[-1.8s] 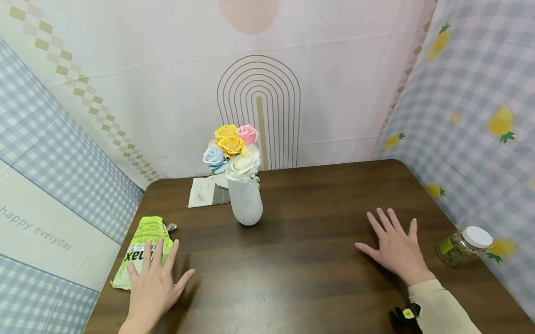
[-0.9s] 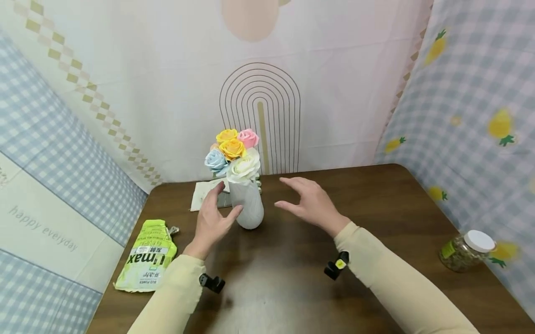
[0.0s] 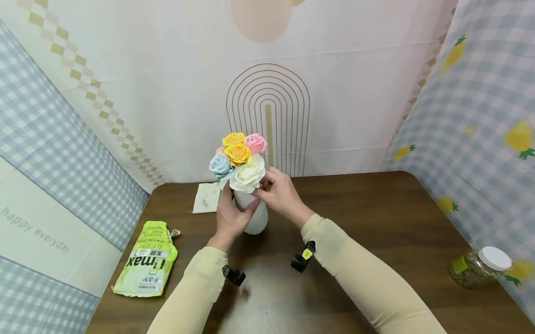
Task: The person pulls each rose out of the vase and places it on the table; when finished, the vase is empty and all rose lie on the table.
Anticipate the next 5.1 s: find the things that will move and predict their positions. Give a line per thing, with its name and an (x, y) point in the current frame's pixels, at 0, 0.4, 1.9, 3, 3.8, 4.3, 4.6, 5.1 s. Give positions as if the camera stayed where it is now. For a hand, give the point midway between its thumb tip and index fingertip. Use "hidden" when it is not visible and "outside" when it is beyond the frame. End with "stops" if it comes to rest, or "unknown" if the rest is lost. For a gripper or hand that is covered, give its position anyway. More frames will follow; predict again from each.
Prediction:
white rose: (248, 174) (245, 175) (269, 162) (284, 147) (301, 151) (316, 145) (323, 141) (324, 133)
right hand: (254, 187) (253, 182) (257, 170) (259, 164) (265, 164) (276, 156) (283, 153) (286, 151)

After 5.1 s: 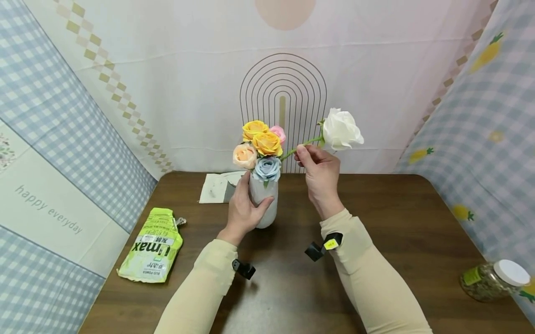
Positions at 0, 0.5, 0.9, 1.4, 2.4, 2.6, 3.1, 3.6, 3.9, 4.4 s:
white rose: (341, 130) (360, 130) (367, 129) (373, 117) (427, 142) (426, 154) (406, 171) (390, 186) (371, 190) (379, 192)
right hand: (300, 146) (314, 140) (321, 138) (324, 133) (376, 148) (381, 163) (390, 191) (388, 203) (383, 214) (384, 217)

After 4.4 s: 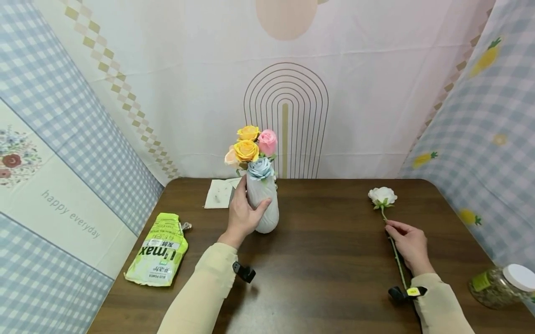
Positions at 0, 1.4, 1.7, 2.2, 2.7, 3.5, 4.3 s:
light blue rose: (260, 169) (260, 169) (260, 169) (260, 169) (260, 169) (260, 173) (271, 157)
right hand: (388, 222) (389, 230) (389, 230) (388, 216) (297, 191) (258, 176) (263, 163)

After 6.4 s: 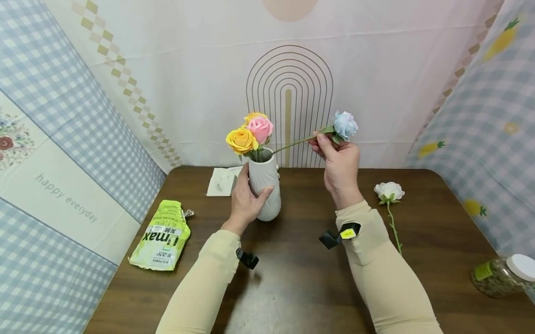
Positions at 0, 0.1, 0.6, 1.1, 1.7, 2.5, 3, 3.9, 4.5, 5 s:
light blue rose: (344, 126) (345, 128) (382, 126) (402, 145) (374, 164) (364, 186) (364, 193) stops
right hand: (319, 133) (321, 134) (358, 129) (379, 153) (368, 179) (365, 200) (365, 207) (367, 206) (310, 179) (264, 168)

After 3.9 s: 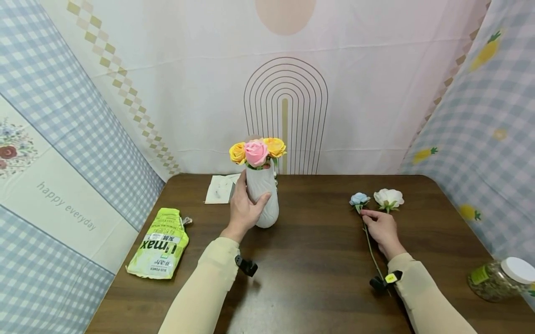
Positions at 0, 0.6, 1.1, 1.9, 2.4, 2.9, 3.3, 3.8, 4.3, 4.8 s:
pink rose: (257, 152) (257, 152) (257, 152) (257, 149) (272, 140) (281, 141) (286, 140) (317, 137) (333, 131) (364, 128)
right hand: (364, 212) (306, 185) (261, 174) (259, 165) (266, 153) (269, 160) (272, 159) (290, 150) (302, 143) (325, 137)

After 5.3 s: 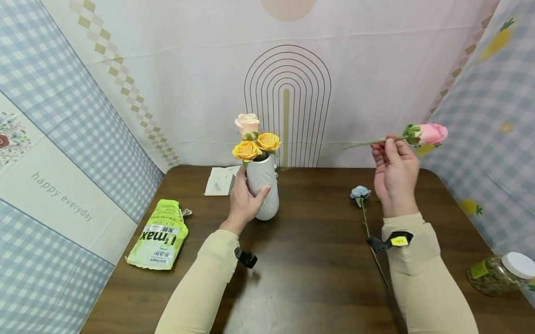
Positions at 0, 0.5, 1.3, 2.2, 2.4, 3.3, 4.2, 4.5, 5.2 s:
pink rose: (431, 135) (394, 152) (343, 175) (341, 191) (343, 190) (353, 190) stops
right hand: (387, 138) (374, 170) (350, 195) (346, 208) (348, 207) (358, 207) (333, 184) (295, 166) (265, 154)

